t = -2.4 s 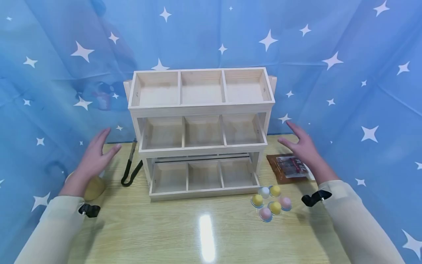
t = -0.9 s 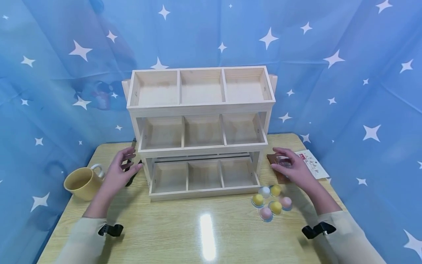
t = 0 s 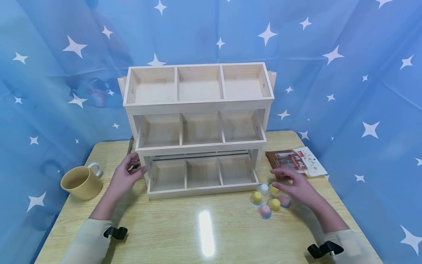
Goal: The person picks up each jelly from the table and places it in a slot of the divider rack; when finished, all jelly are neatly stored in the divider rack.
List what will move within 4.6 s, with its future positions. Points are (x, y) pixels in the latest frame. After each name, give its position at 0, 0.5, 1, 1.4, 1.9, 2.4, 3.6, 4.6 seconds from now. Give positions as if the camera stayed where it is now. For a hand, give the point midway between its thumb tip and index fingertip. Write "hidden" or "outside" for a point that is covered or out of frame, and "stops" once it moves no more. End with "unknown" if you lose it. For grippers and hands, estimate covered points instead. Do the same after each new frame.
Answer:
yellow jelly cup: (274, 188) (274, 188) (276, 185) (273, 175) (236, 177) (205, 181) (166, 179) (162, 184)
right hand: (277, 179) (277, 186) (279, 183) (276, 175) (240, 177) (209, 181) (168, 180) (164, 180)

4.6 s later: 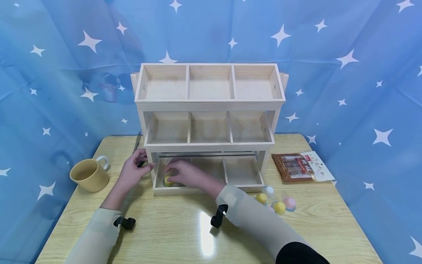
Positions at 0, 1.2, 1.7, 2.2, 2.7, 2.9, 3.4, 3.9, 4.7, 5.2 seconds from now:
pink jelly cup: (289, 204) (289, 204) (289, 204) (290, 203) (290, 200) (293, 192) (259, 179) (214, 177) (181, 173) (179, 174)
right hand: (170, 177) (254, 185) (290, 190) (294, 199) (293, 199) (296, 191) (263, 179) (217, 178) (185, 175) (183, 175)

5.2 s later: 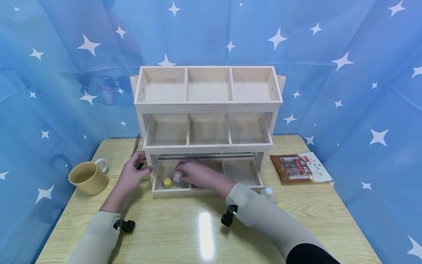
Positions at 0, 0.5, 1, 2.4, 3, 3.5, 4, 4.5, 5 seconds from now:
white jelly cup: (267, 192) (267, 192) (267, 192) (267, 192) (267, 191) (267, 191) (272, 187) (273, 180) (257, 179)
right hand: (182, 177) (181, 177) (193, 178) (272, 183) (273, 189) (272, 191) (276, 188) (278, 182) (262, 180)

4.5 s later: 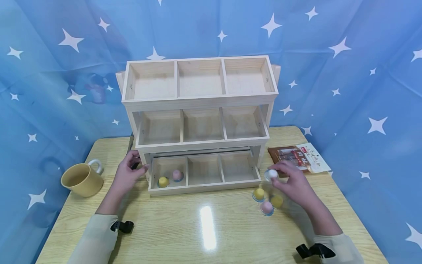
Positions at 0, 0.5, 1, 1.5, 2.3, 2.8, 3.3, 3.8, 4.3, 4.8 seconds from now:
white jelly cup: (271, 175) (254, 174) (227, 173) (207, 174) (195, 174) stops
right hand: (275, 176) (259, 175) (232, 175) (211, 175) (199, 175) (199, 177) (200, 174) (216, 178) (245, 179) (271, 185)

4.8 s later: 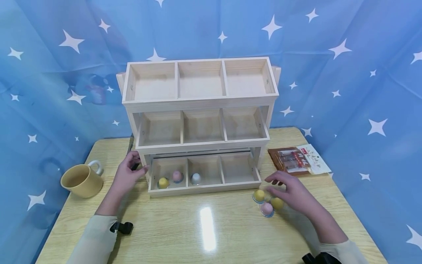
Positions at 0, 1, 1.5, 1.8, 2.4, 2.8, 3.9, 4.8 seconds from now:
yellow jelly cup: (277, 202) (277, 199) (280, 185) (273, 181) (248, 177) (231, 175) (207, 175) (208, 177)
right hand: (271, 186) (279, 200) (282, 187) (276, 182) (250, 178) (234, 176) (212, 176) (213, 176)

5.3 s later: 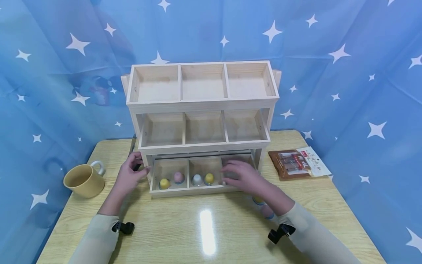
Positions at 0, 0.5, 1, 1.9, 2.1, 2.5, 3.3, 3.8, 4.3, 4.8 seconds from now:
pink jelly cup: (268, 212) (268, 212) (268, 212) (267, 210) (267, 211) (267, 210) (257, 182) (243, 175) (233, 172) (232, 173)
right hand: (228, 176) (253, 183) (267, 193) (268, 211) (268, 212) (270, 212) (258, 184) (244, 177) (236, 174) (235, 174)

